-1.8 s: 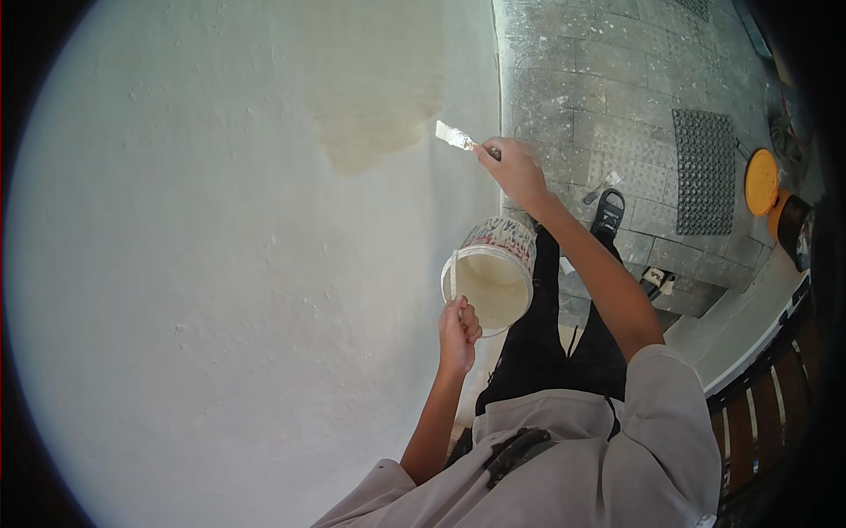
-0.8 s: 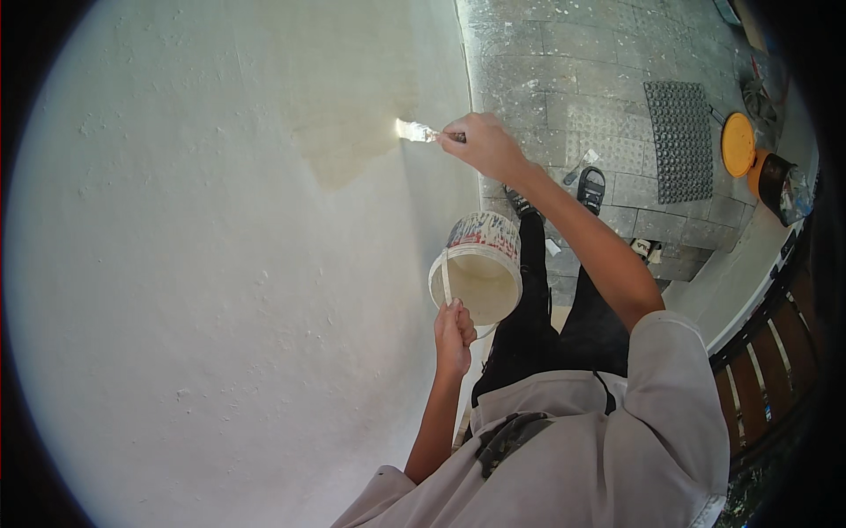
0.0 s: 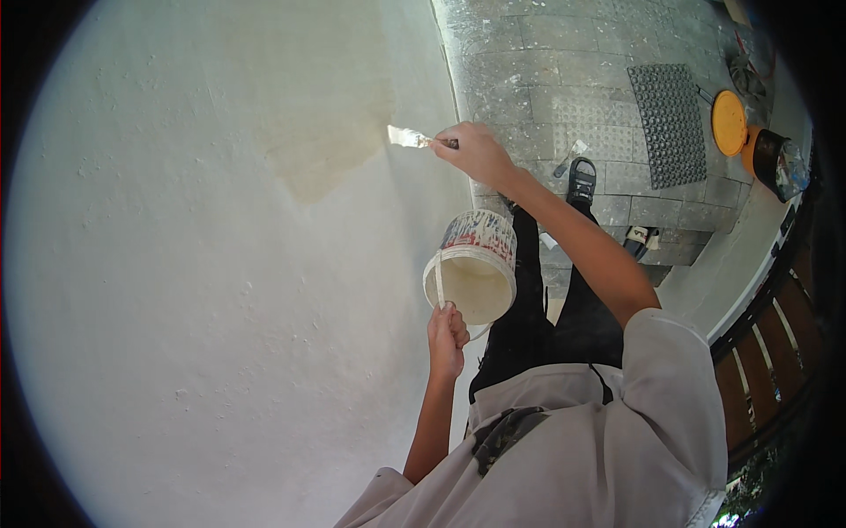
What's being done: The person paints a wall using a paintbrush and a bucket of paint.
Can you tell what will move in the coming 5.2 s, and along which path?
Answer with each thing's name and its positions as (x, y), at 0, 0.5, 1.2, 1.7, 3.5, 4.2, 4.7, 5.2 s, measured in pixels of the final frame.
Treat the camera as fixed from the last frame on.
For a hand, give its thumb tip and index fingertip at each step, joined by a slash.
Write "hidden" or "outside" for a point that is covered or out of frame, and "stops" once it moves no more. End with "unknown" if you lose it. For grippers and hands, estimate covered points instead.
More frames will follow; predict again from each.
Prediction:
paintbrush with red-tipped handle: (423, 140) (413, 137) (394, 163) (413, 151) (458, 165) (452, 275) (468, 245) (502, 269)
white paint bucket with printed label: (472, 271) (471, 275) (475, 271) (476, 273) (471, 282) (447, 273) (462, 270) (445, 275)
left hand: (448, 302)/(454, 312) (448, 303)/(454, 313) (454, 301)/(460, 310) (454, 304)/(462, 312) (453, 302)/(459, 310) (427, 291)/(448, 289) (435, 285)/(466, 283) (414, 296)/(449, 293)
right hand: (432, 149)/(437, 150) (425, 142)/(431, 143) (413, 167)/(416, 166) (426, 152)/(432, 154) (483, 171)/(479, 166) (469, 284)/(466, 281) (471, 264)/(465, 262) (528, 280)/(522, 264)

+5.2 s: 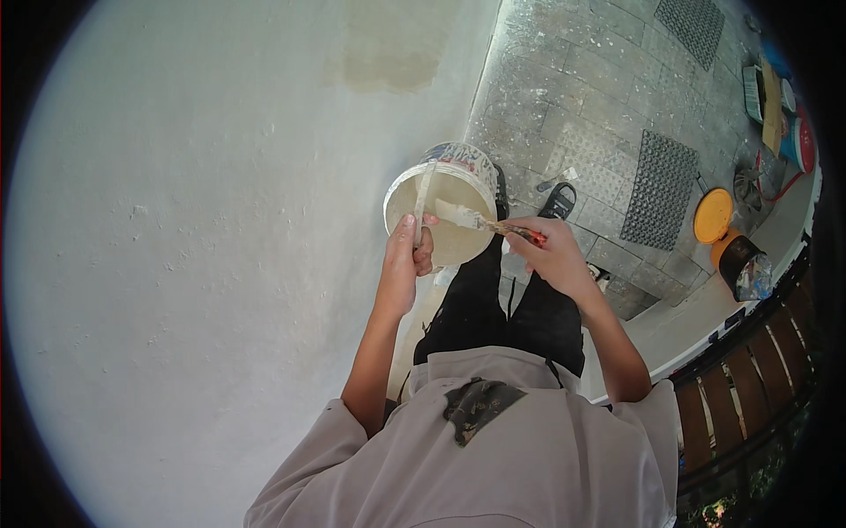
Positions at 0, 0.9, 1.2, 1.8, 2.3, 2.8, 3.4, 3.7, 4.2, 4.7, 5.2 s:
paintbrush with red-tipped handle: (489, 224) (496, 139) (462, 107) (460, 102) (455, 101) (468, 107) (459, 99) (452, 103) (457, 97) (454, 99) (444, 103)
white paint bucket with printed label: (442, 205) (450, 216) (451, 226) (441, 226) (440, 228) (444, 229) (449, 229) (451, 228) (454, 227) (449, 229) (456, 228)
left hand: (406, 213)/(437, 225) (410, 234)/(434, 242) (410, 240)/(434, 248) (401, 249)/(424, 255) (405, 248)/(424, 255) unknown
right hand: (511, 241)/(507, 228) (529, 156)/(517, 145) (481, 115)/(474, 115) (477, 111)/(472, 112) (474, 108)/(467, 108) (478, 115)/(471, 114) (469, 105)/(465, 105) (471, 112)/(463, 112) (465, 103)/(463, 106) (465, 104)/(463, 107) (461, 109)/(454, 111)

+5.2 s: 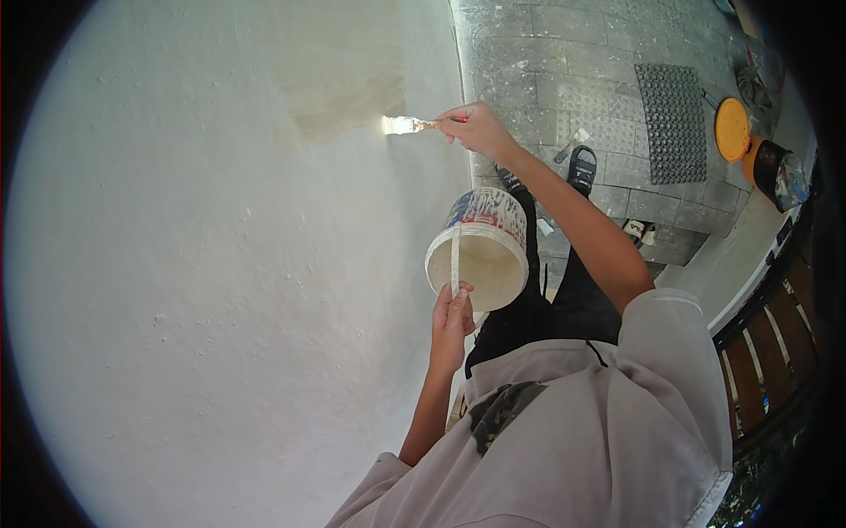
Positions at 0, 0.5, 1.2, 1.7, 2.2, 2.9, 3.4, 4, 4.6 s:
paintbrush with red-tipped handle: (423, 124) (415, 128) (428, 128) (409, 134) (547, 250) (481, 239) (483, 238) (477, 231) (513, 266)
right hand: (441, 124)/(437, 128) (438, 132)/(430, 130) (446, 130)/(444, 134) (430, 142)/(431, 141) (578, 255)/(570, 246) (488, 258)/(484, 251) (483, 259)/(474, 252) (481, 252)/(479, 247) (537, 274)/(529, 264)

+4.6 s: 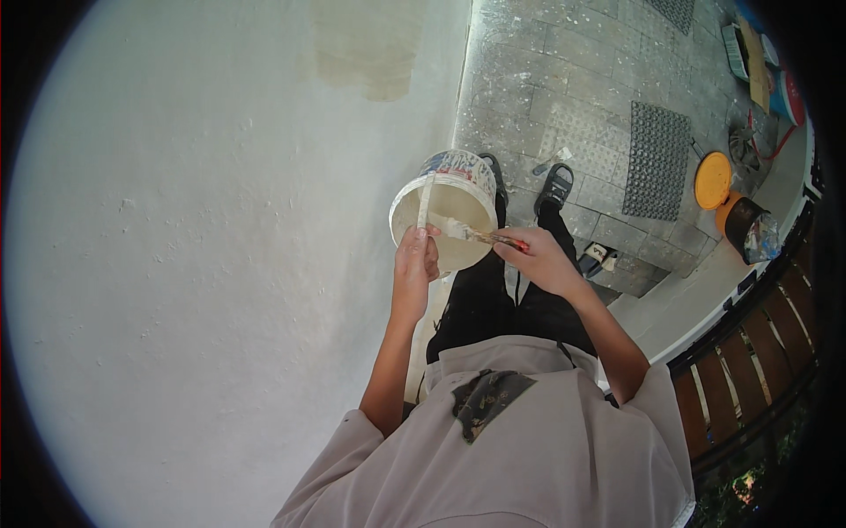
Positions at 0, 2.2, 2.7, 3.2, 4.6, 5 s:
paintbrush with red-tipped handle: (478, 236) (441, 103) (405, 95) (406, 107) (402, 100) (407, 94)
right hand: (501, 247)/(494, 238) (455, 106)/(455, 109) (427, 111)/(423, 116) (429, 118)/(423, 124) (416, 106)/(433, 117) (417, 103)/(427, 111)

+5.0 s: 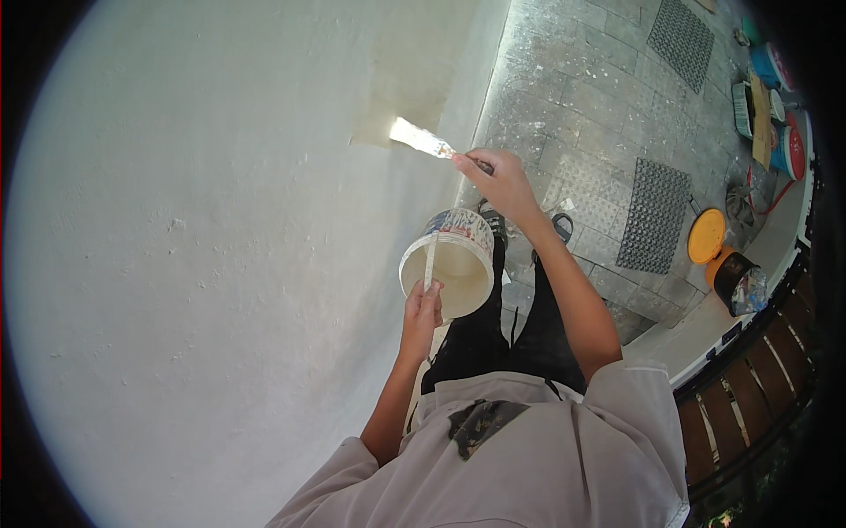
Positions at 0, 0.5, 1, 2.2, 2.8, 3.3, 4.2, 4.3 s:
paintbrush with red-tipped handle: (443, 149) (466, 159) (494, 283) (482, 278) (512, 266) (479, 183) (455, 156) (456, 156)
left hand: (434, 283)/(443, 288) (435, 282)/(444, 287) (417, 273)/(434, 280) (434, 275)/(456, 279) (418, 276)/(441, 278) (419, 281)/(440, 283) (404, 292)/(423, 295) (403, 292)/(423, 295)
right hand: (452, 161)/(457, 168) (477, 168)/(481, 171) (513, 290)/(511, 276) (501, 287)/(506, 283) (534, 274)/(533, 271) (504, 196)/(499, 199) (469, 162)/(472, 163) (469, 163)/(472, 164)

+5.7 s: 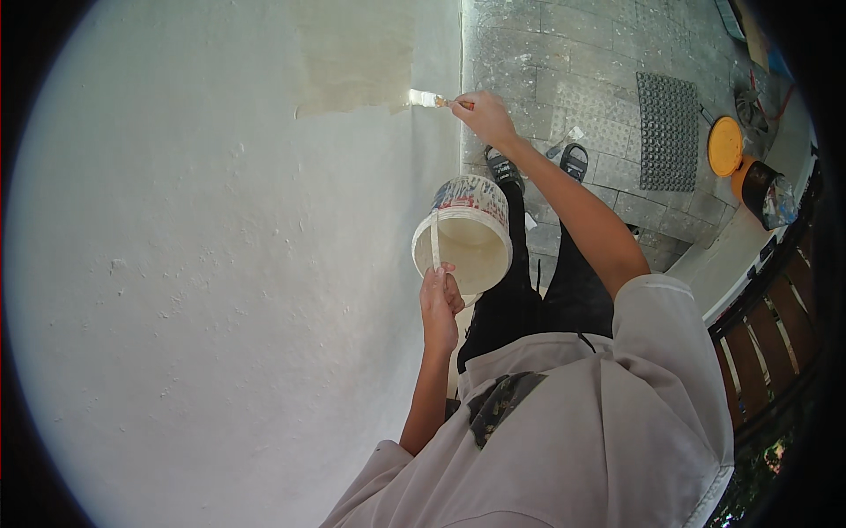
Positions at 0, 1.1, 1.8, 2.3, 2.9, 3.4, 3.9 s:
paintbrush with red-tipped handle: (440, 102) (441, 106) (429, 114) (432, 121) (520, 223) (474, 226) (489, 237)
right hand: (454, 105)/(458, 106) (453, 110)/(459, 112) (449, 124)/(448, 122) (445, 129)/(449, 130) (556, 230)/(547, 216) (489, 241)/(483, 234) (507, 244)/(505, 237)

